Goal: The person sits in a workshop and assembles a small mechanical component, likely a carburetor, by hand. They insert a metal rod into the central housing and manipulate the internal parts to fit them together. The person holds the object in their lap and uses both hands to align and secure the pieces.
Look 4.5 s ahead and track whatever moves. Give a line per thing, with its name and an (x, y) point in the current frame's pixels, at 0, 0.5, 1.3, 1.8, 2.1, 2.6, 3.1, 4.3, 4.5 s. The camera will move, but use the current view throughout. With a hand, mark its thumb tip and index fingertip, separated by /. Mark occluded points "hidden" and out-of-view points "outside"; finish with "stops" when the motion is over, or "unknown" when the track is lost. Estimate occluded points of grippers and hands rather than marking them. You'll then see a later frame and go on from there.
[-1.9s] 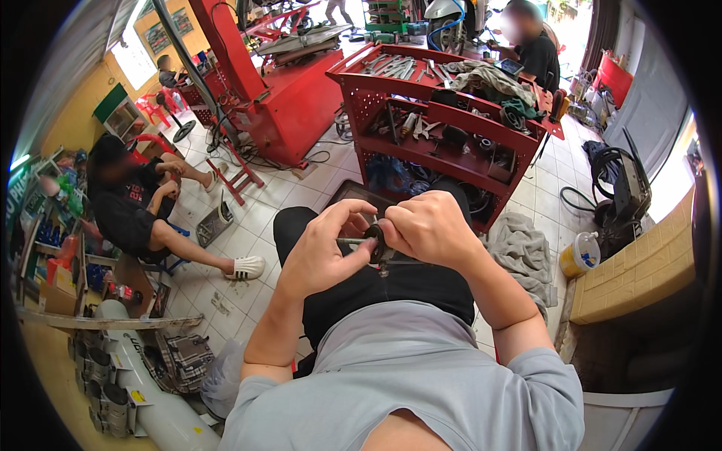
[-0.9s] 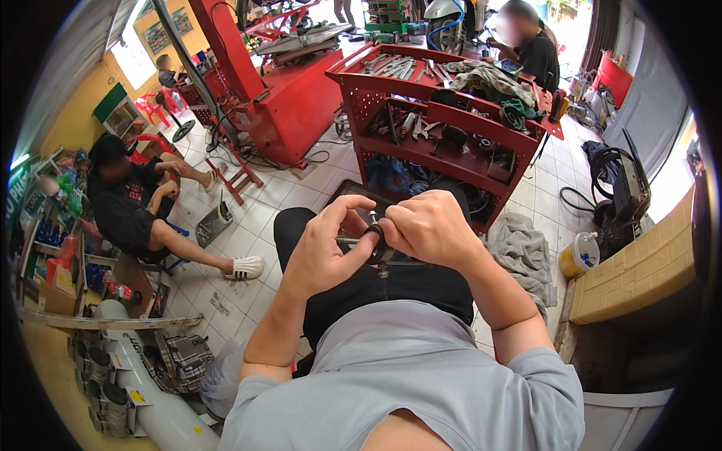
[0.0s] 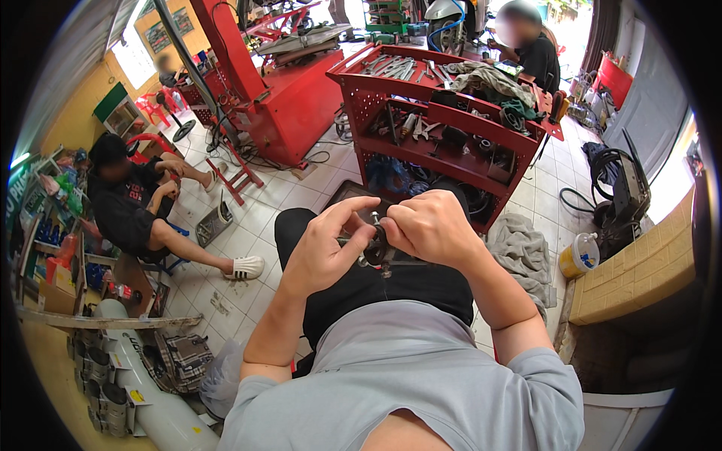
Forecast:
metal cylindrical assembly with ring and bolts: (377, 245) (377, 243) (377, 243) (378, 243) (378, 245) (379, 244) (378, 245) (381, 242) (390, 219)
left hand: (369, 247)/(375, 203) (370, 245)/(377, 203) (367, 245)/(375, 201) (368, 247)/(373, 200) (366, 248)/(372, 201) (365, 248)/(375, 205) (367, 248)/(376, 204) (378, 245)/(369, 196) (382, 268)/(366, 178)

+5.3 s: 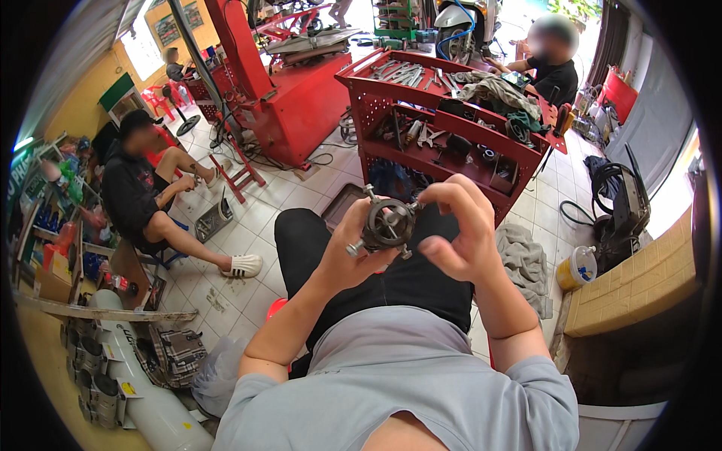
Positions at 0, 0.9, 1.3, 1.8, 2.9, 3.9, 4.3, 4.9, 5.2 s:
left hand: (398, 249)/(387, 208) (393, 246)/(385, 200) (393, 249)/(380, 209) (394, 247)/(379, 203) (393, 245)/(377, 201) stops
right hand: (407, 241)/(429, 211) (397, 242)/(431, 226) (403, 229)/(437, 217) (416, 214)/(450, 207) (423, 208)/(455, 208) (395, 241)/(437, 219) (396, 230)/(433, 212) (431, 190)/(452, 193) (406, 228)/(440, 210)

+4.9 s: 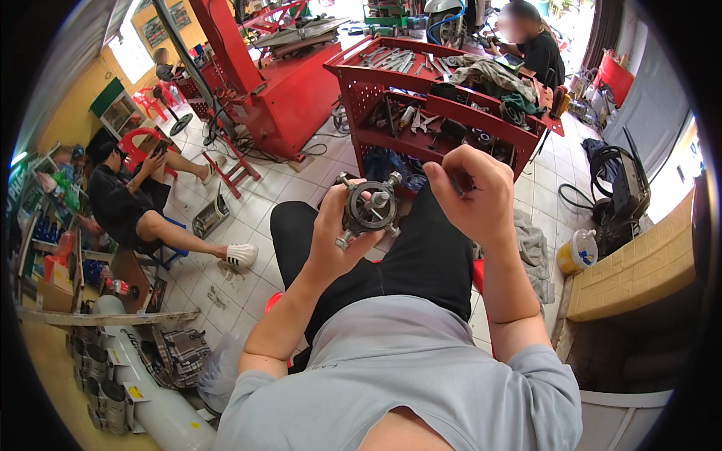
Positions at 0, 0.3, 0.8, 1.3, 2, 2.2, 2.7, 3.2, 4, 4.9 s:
right hand: (421, 176)/(444, 179) (397, 217)/(431, 196) (395, 222)/(426, 202) (395, 227)/(425, 202) (413, 181)/(438, 177) (389, 228)/(428, 202) (406, 195)/(438, 187) (418, 177)/(449, 176) (422, 181)/(448, 179) (407, 211)/(438, 196)

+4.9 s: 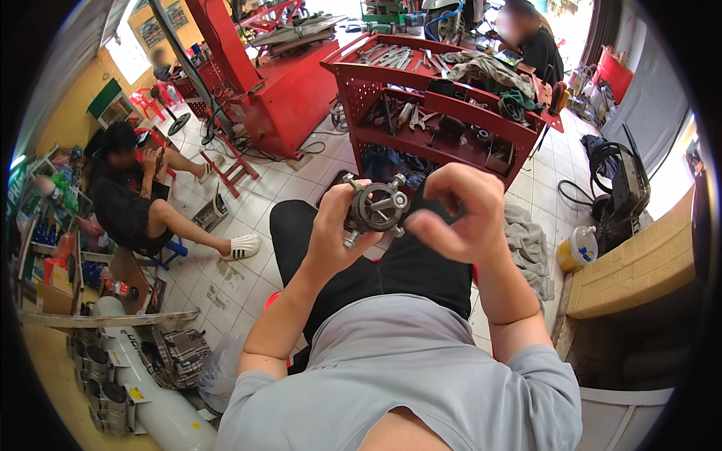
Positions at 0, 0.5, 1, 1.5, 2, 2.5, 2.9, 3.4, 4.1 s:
metal cylindrical assembly with ring and bolts: (377, 207) (381, 208) (374, 194) (352, 168) (337, 186) (336, 182) (335, 180) (339, 176) (353, 156)
left hand: (380, 229)/(363, 187) (382, 230)/(367, 187) (376, 213)/(362, 177) (359, 164)/(358, 161) (336, 177)/(341, 178) (334, 175)/(338, 177) (333, 173)/(338, 175) (336, 171)/(342, 171) (365, 166)/(363, 163)
right hand: (405, 210)/(437, 194) (403, 214)/(414, 182) (416, 186)/(399, 169) (362, 165)/(360, 161) (370, 173)/(373, 174) (380, 232)/(383, 230) (381, 239)/(383, 234) (367, 170)/(370, 171) (372, 139)/(377, 158)

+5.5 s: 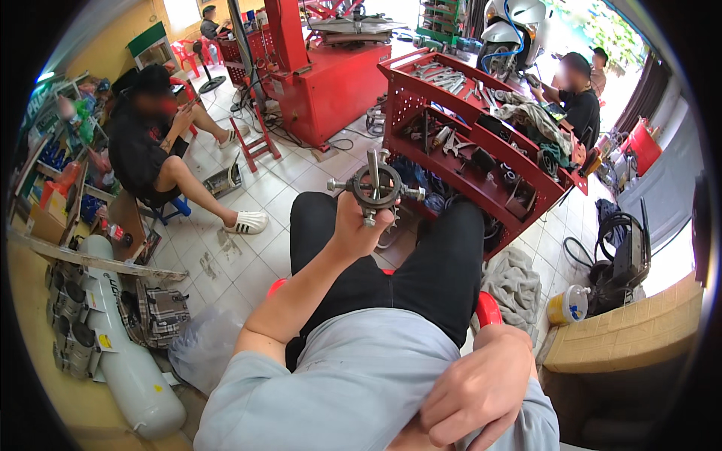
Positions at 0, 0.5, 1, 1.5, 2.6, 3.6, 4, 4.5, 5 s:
metal cylindrical assembly with ring and bolts: (376, 187) (381, 192) (389, 207) (395, 215) (380, 206) (379, 204) (373, 200) (379, 204) (371, 197)
left hand: (391, 214)/(393, 196) (393, 222)/(397, 200) (404, 251)/(397, 188) (419, 253)/(402, 203) (403, 244)/(386, 195) (404, 241)/(386, 194) (400, 238)/(382, 191) (399, 240)/(382, 190) (396, 235)/(378, 186)
right hand: outside/(459, 444) outside/(489, 445) (504, 259)/(492, 261) (430, 225)/(430, 215) (424, 226)/(425, 196) (422, 225)/(421, 197) (420, 224)/(425, 197) (424, 217)/(422, 202) (422, 224)/(427, 194)

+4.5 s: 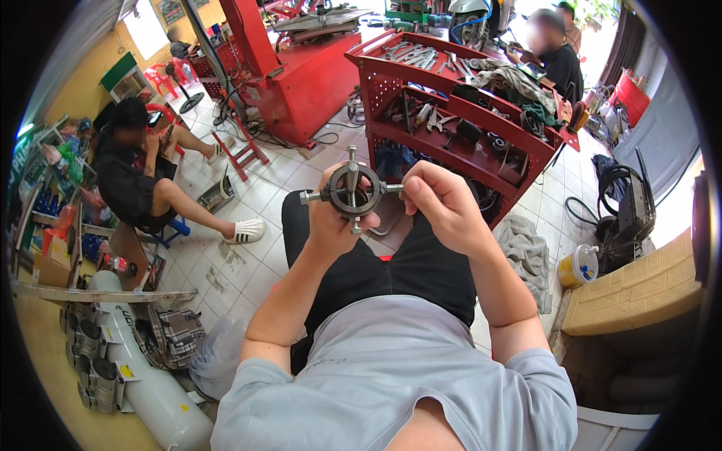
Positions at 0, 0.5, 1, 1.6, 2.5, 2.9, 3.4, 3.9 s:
left hand: (381, 224)/(357, 175) (376, 218)/(353, 173) (377, 218)/(353, 173) (378, 219)/(353, 170) (381, 221)/(353, 171) (389, 224)/(357, 171) (378, 217)/(352, 171) (373, 211)/(355, 178)
right hand: (402, 196)/(399, 180) (399, 203)/(400, 171) (401, 196)/(399, 165) (400, 197)/(399, 171) (407, 179)/(400, 176) (405, 194)/(406, 174) (412, 181)/(409, 170) (406, 188)/(406, 177)

